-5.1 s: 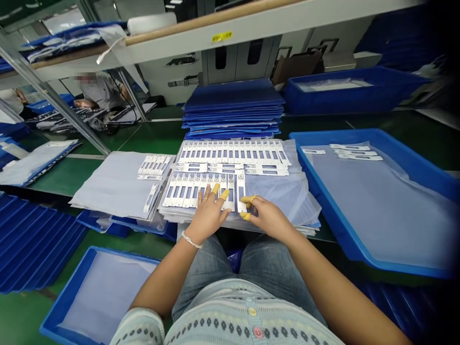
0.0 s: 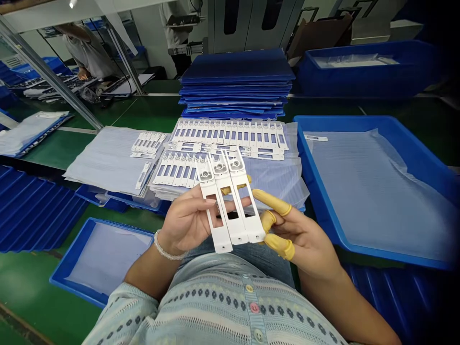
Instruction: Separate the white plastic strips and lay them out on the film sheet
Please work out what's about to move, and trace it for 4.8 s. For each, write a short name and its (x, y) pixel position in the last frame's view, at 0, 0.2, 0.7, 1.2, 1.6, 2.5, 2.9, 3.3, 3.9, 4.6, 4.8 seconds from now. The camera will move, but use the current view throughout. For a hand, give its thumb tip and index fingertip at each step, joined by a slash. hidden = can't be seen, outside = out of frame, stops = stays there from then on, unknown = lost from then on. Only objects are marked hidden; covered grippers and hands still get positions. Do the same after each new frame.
pair of white plastic strips: (238, 198) (238, 202) (241, 210) (239, 216) (235, 215) (234, 185) (240, 175) (240, 175) (243, 171) stops
white plastic strip: (214, 206) (212, 212) (212, 218) (212, 223) (210, 223) (202, 205) (201, 205) (204, 205) (207, 201) (218, 201) (221, 200)
left hand: (217, 201)/(225, 167) (215, 207)/(227, 171) (215, 212)/(236, 181) (216, 217)/(241, 188) (215, 220)/(235, 189) (203, 198)/(212, 176) (197, 191)/(208, 174) (191, 181)/(213, 172) (187, 168)/(223, 167) (198, 170)/(236, 169) (201, 168)/(237, 166)
right hand: (266, 235)/(256, 192) (267, 240)/(256, 196) (274, 263)/(264, 206) (278, 263)/(279, 217) (251, 257)/(235, 242) (234, 216)/(229, 200) (239, 195)/(235, 185) (242, 196)/(235, 186) (254, 211)/(245, 196) (229, 239)/(219, 218) (232, 234)/(220, 219)

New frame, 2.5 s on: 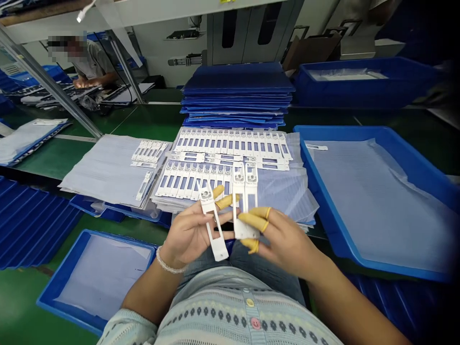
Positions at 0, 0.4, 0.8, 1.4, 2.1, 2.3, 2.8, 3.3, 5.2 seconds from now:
pair of white plastic strips: (246, 201) (247, 186) (247, 187) (252, 182) stops
white plastic strip: (213, 224) (212, 222) (215, 224) (220, 220) (234, 222) (236, 220) (259, 188) stops
left hand: (214, 216)/(223, 192) (207, 207)/(217, 188) (201, 198)/(223, 187) (198, 184)/(236, 183) (211, 187)/(251, 186) (213, 185)/(250, 182) (253, 212)/(253, 194) (242, 211)/(244, 198) (219, 212)/(233, 203)
right hand: (247, 235)/(241, 217) (246, 208)/(241, 197) (249, 208)/(241, 198) (271, 231)/(264, 217) (246, 263)/(236, 243) (248, 257)/(237, 243) (261, 206)/(257, 196) (266, 211)/(261, 200) (324, 153)/(328, 149)

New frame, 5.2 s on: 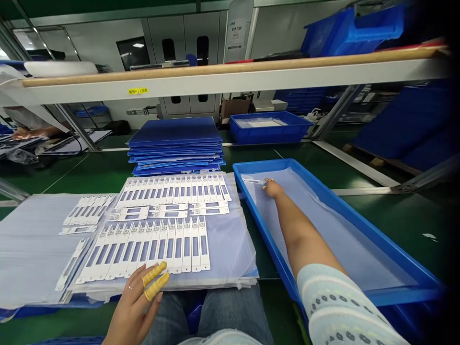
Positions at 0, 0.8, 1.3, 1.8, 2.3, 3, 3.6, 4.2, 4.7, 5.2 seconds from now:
white plastic strip: (255, 181) (254, 187) (263, 174) (191, 295) (158, 326) outside (171, 343) outside (173, 344) (192, 267)
left hand: (155, 291)/(167, 277) (157, 301)/(167, 284) (155, 290)/(165, 273) (177, 283)/(186, 276) (141, 303)/(150, 308) (135, 328)/(145, 340) (157, 310)/(159, 328) outside/(167, 339) outside (177, 293)/(175, 265)
right hand: (260, 186)/(262, 182) (256, 192)/(259, 187) (261, 178)/(261, 181) (188, 307)/(183, 320) outside outside outside outside outside (199, 310)/(189, 291)

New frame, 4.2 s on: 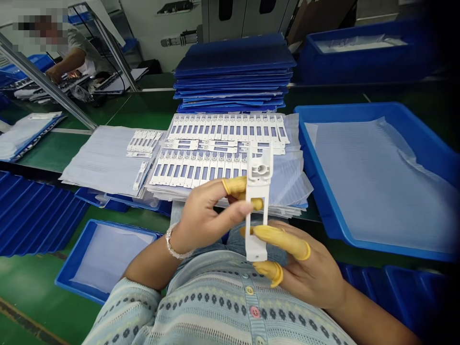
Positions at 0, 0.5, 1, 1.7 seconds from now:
white plastic strip: (257, 208) (252, 211) (254, 179) (261, 175)
left hand: (254, 203)/(257, 201) (256, 211)/(242, 214) (246, 189)/(242, 172) (242, 193)/(246, 181)
right hand: (263, 262)/(251, 230) (255, 260)/(242, 244) (256, 210)/(251, 194) (263, 191)/(258, 180)

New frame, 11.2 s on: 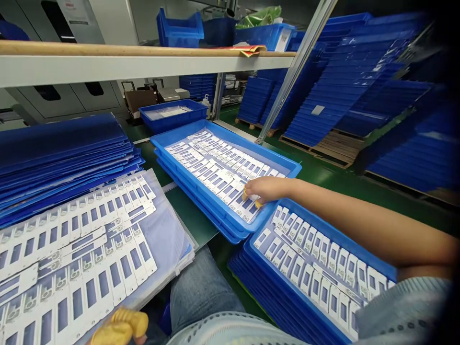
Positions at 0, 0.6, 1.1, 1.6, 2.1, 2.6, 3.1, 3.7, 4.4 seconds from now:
bunch of white plastic strips: (247, 204) (246, 201) (148, 253) outside outside outside outside outside (161, 242)
right hand: (257, 204)/(243, 200) (258, 200)/(246, 195) (167, 274)/(159, 254) (133, 325)/(128, 309) outside/(123, 336) outside outside outside (170, 261)/(159, 253)

